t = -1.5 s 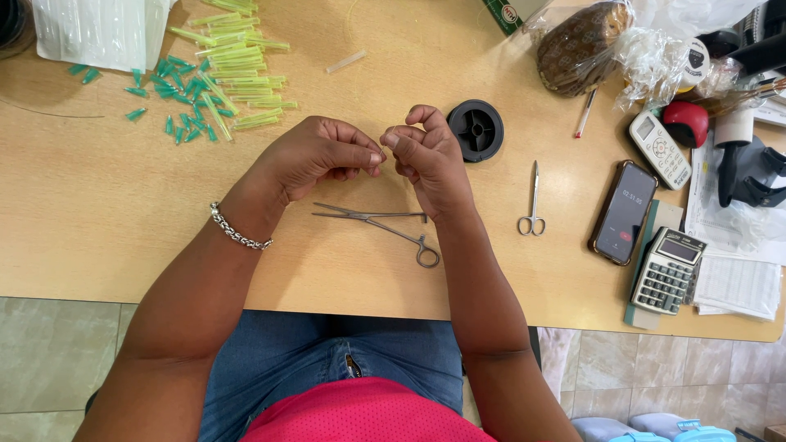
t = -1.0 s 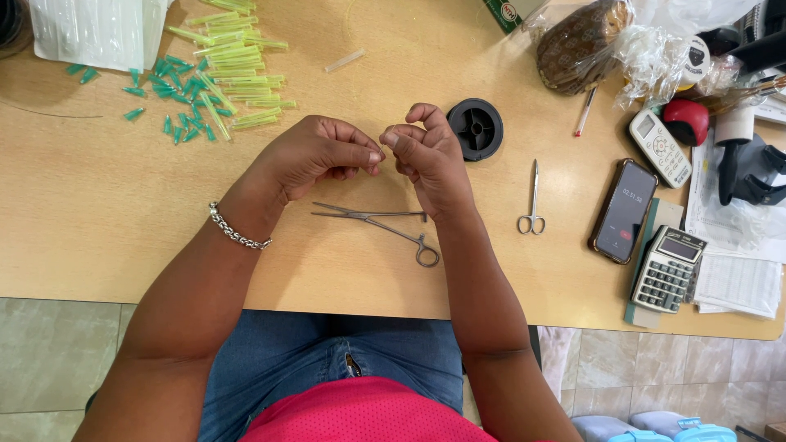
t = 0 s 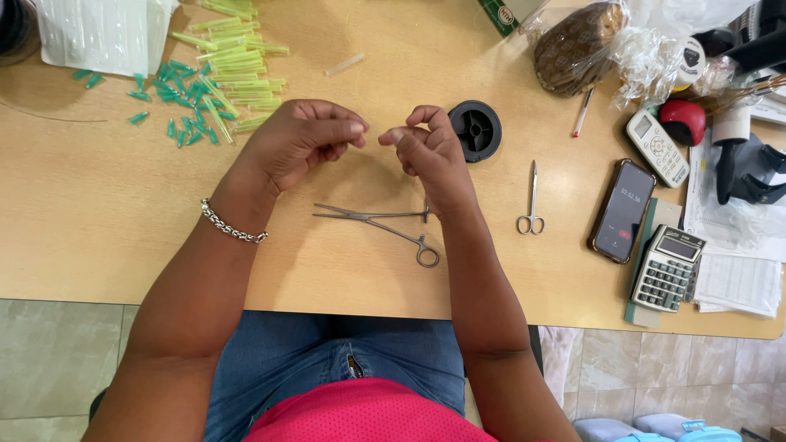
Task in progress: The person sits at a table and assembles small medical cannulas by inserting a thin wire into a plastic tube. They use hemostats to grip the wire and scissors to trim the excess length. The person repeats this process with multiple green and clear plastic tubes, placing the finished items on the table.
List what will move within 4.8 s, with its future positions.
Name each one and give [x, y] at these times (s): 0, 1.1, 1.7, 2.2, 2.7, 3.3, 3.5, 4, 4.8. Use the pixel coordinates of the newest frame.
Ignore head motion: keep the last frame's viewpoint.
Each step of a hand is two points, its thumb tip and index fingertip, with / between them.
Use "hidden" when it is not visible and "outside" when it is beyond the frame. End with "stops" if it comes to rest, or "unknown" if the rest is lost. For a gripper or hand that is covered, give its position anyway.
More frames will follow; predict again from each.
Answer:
steel hemostat forceps: [373, 219] [385, 218] [352, 117] [364, 120] stops
thin needle with yellowish filament: [367, 126] [340, 89] [329, 62] [353, 88] stops
left hand: [362, 131]/[363, 126] [337, 95]/[339, 95] [326, 82]/[322, 72] [355, 99]/[349, 91] [351, 101]/[347, 93] [345, 104]/[344, 96] stops
right hand: [394, 135]/[411, 122] [433, 260]/[434, 232] [408, 179]/[345, 186] [438, 177]/[359, 191] [437, 180]/[364, 192] [426, 184]/[370, 194] [427, 184]/[370, 196] [434, 186]/[364, 198] [418, 193]/[373, 199]

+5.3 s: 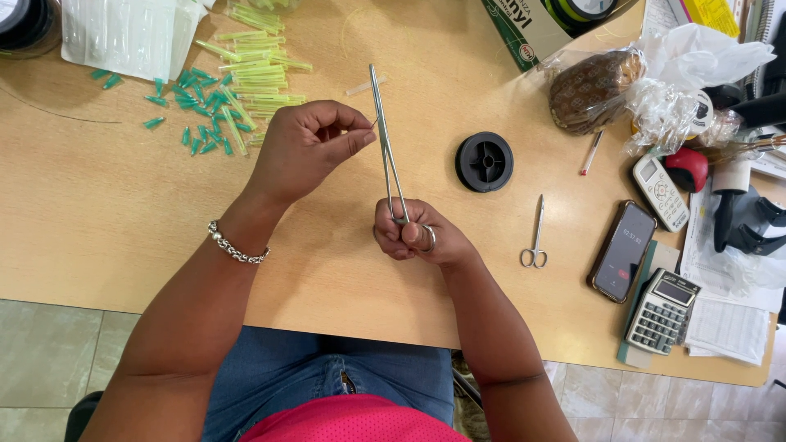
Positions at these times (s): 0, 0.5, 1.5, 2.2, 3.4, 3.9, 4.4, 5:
steel hemostat forceps: [386, 150] [384, 163] [391, 154] [385, 155] [386, 154] [396, 156] [396, 172] [395, 175]
thin needle with yellowish filament: [375, 124] [374, 122] [379, 126] [376, 128] [377, 127] [381, 126] [357, 106] [358, 111]
left hand: [367, 138]/[367, 133] [365, 131]/[368, 127] [375, 137]/[378, 133] [371, 141]/[374, 134] [371, 141]/[374, 128] [372, 142]/[377, 127] [352, 124]/[353, 108] [355, 130]/[354, 111]
right hand: [413, 228]/[393, 235] [446, 244]/[368, 239] [465, 218]/[377, 234] [452, 219]/[384, 237] [442, 225]/[392, 241] [464, 221]/[389, 238] [414, 255]/[421, 240] [407, 256]/[418, 243]

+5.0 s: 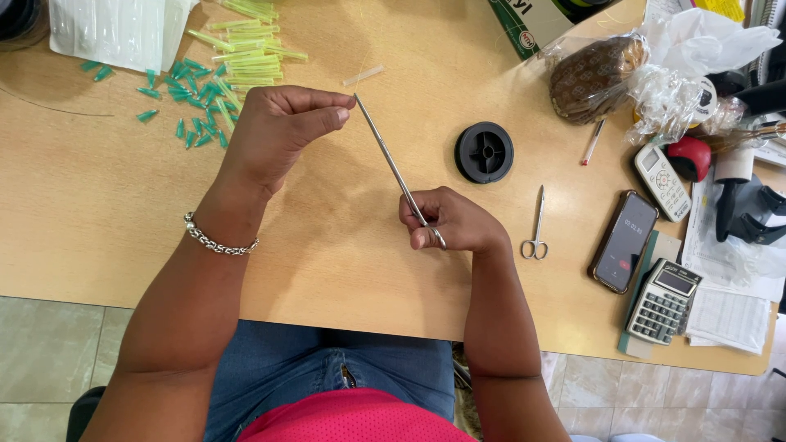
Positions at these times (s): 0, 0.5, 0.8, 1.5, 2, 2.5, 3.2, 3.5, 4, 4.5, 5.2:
steel hemostat forceps: [394, 166] [393, 166] [390, 168] [387, 169] [387, 170] [389, 171] [381, 209] [354, 224] [372, 238] stops
thin needle with yellowish filament: [355, 99] [356, 106] [352, 108] [349, 110] [347, 111] [348, 111] [323, 72] [350, 92] [405, 170] [409, 178] [393, 171]
left hand: [352, 119]/[352, 100] [352, 126]/[354, 106] [349, 126]/[351, 108] [347, 128]/[349, 110] [345, 126]/[347, 113] [342, 127]/[345, 113] [319, 99]/[319, 71] [343, 113]/[345, 94] [395, 180]/[401, 170] [387, 193]/[396, 185] [390, 149]/[396, 141]
right hand: [406, 247]/[418, 235] [403, 248]/[416, 236] [399, 244]/[415, 236] [396, 242]/[415, 237] [395, 243]/[421, 236] [397, 243]/[426, 232] [413, 260]/[421, 205] [404, 257]/[392, 196] [420, 168]/[415, 163] [427, 169]/[422, 178] [396, 181]/[394, 182]

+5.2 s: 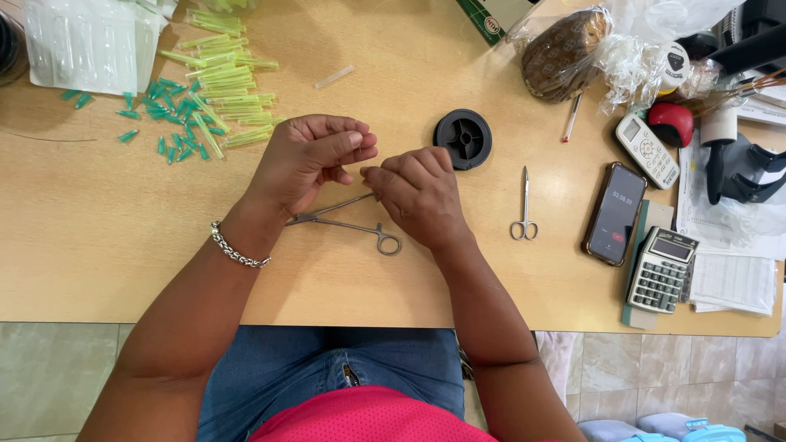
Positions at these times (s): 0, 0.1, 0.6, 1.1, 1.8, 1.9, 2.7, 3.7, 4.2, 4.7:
thin needle with yellowish filament: [367, 163] [372, 163] [371, 160] [370, 160] [380, 164] [392, 170] [396, 170] [391, 157] [381, 174] [377, 181]
left hand: [362, 142]/[367, 134] [371, 154]/[376, 145] [363, 151]/[369, 134] [363, 160]/[372, 142] [370, 167]/[380, 154] [376, 187]/[386, 173] [379, 196]/[387, 180] [373, 162]/[379, 162] [378, 190]/[375, 166] [371, 195]/[364, 161]
right hand: [371, 172]/[369, 174] [376, 173]/[373, 177] [377, 172]/[375, 170] [379, 176]/[377, 174] [392, 172]/[387, 169] [400, 166]/[394, 162] [404, 157]/[402, 158] [403, 155]/[401, 156] [383, 181]/[392, 136] [374, 195]/[376, 150]

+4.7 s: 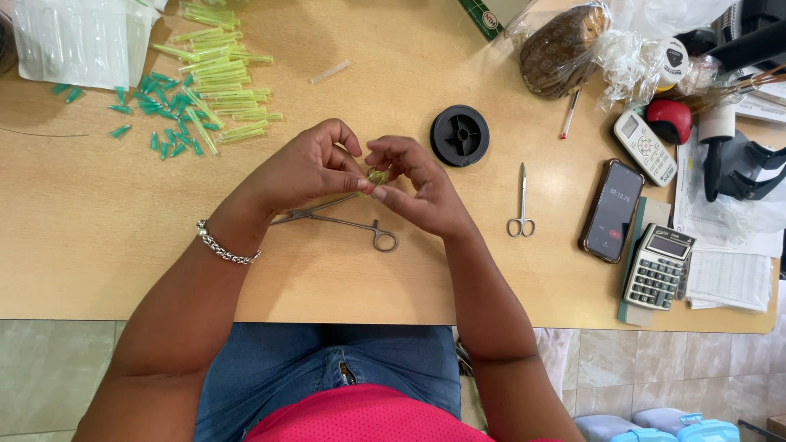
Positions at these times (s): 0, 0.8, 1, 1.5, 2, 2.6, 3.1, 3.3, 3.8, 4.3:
thin needle with yellowish filament: [376, 177] [379, 174] [382, 166] [379, 158] [374, 172] [369, 169] [373, 169] [384, 157] [400, 135] [388, 139]
clear plastic tube: [329, 71] [329, 71] [329, 71] [329, 71] [329, 71] [329, 71] [329, 71] [329, 71] [352, 102] [377, 137]
left hand: [369, 191]/[362, 157] [375, 186]/[379, 164] [377, 175]/[378, 161] [366, 163]/[369, 161] [375, 173]/[371, 173] [368, 169]/[368, 163] [368, 172]/[369, 166] [354, 108]/[342, 97] [355, 89]/[357, 90] [371, 142]/[377, 138]
right hand: [372, 191]/[374, 146] [383, 166]/[384, 166] [389, 160]/[388, 162] [389, 154]/[388, 154] [364, 180]/[364, 144] [371, 169]/[369, 155] [384, 168]/[380, 163] [393, 157]/[391, 151] [408, 136]/[406, 132] [396, 140]/[396, 140]

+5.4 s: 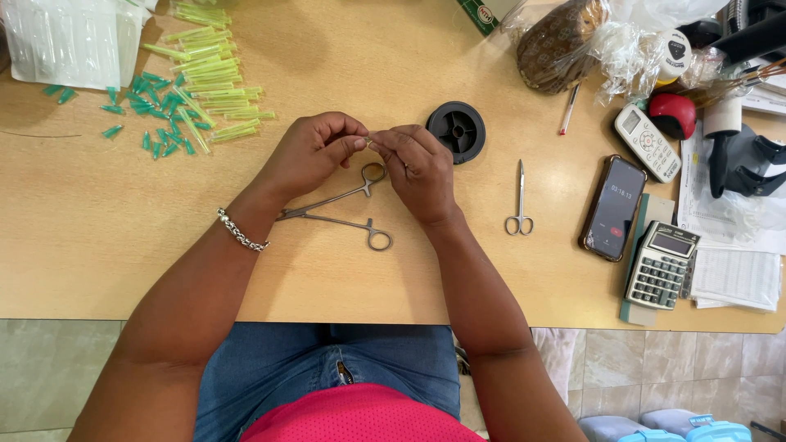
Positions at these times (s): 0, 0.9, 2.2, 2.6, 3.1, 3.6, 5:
thin needle with yellowish filament: [371, 140] [379, 148] [374, 154] [373, 155] [374, 161] [375, 160] [378, 142]
clear plastic tube: [362, 139] [367, 147] hidden hidden hidden [367, 156] [352, 139]
left hand: [363, 142]/[368, 142] [361, 150]/[368, 147] [366, 157]/[367, 157] [366, 158]/[365, 158] [368, 165]/[367, 163] [365, 162]/[374, 150] [370, 150]/[370, 132]
right hand: [374, 139]/[372, 136] [368, 162]/[379, 125] [373, 156]/[375, 148] [374, 158]/[375, 150] [379, 158]/[375, 154] [386, 154]/[380, 156] [384, 151]/[388, 128]

